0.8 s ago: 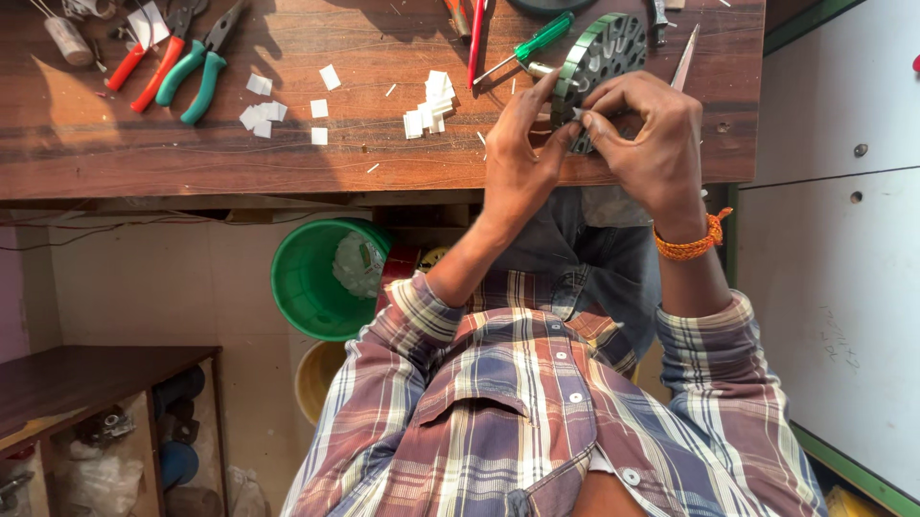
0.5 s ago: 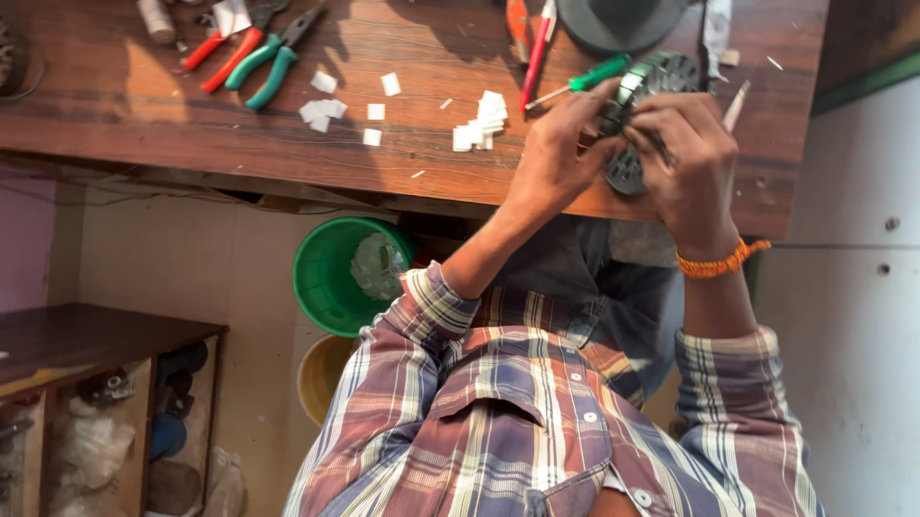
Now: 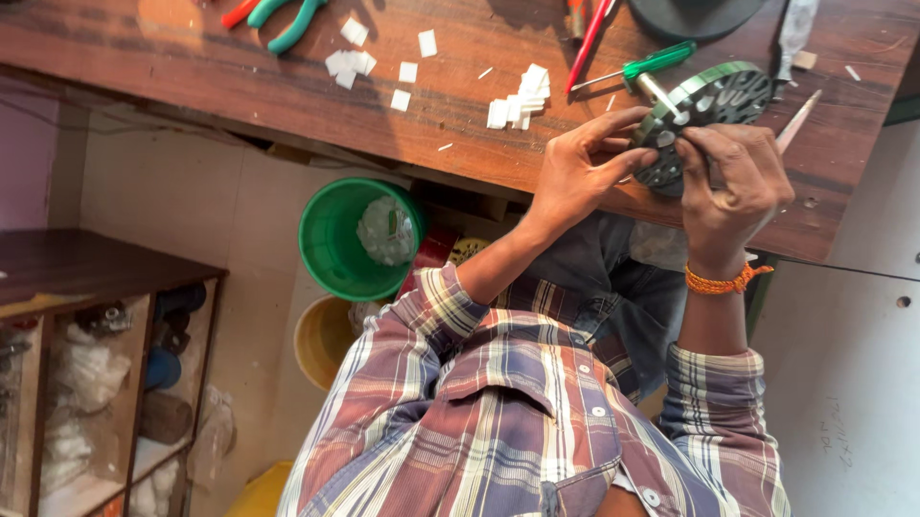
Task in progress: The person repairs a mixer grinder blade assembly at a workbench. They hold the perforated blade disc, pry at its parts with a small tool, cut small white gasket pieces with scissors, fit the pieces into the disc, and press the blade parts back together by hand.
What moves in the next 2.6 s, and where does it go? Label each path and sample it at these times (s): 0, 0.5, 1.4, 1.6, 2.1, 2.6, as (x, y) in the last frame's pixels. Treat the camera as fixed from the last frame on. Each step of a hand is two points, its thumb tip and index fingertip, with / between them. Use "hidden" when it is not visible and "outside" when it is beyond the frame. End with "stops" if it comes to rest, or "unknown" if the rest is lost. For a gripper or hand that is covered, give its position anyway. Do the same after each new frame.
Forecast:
steel scissors: (788, 135) (788, 135) (788, 135) (788, 135) (788, 135) (780, 205)
small white gasket piece: hidden hidden (535, 79) (570, 180) (587, 231) (597, 253)
left hand: (653, 156)/(650, 103) (647, 164)/(643, 112) (533, 82)/(523, 77) (553, 178)/(556, 166) (587, 236)/(594, 230) (595, 253)/(605, 238)
right hand: (677, 139)/(692, 136) (664, 144)/(671, 138) (730, 214)/(707, 216) (628, 212)/(607, 197) (597, 234)/(607, 231) (711, 258)/(736, 251)

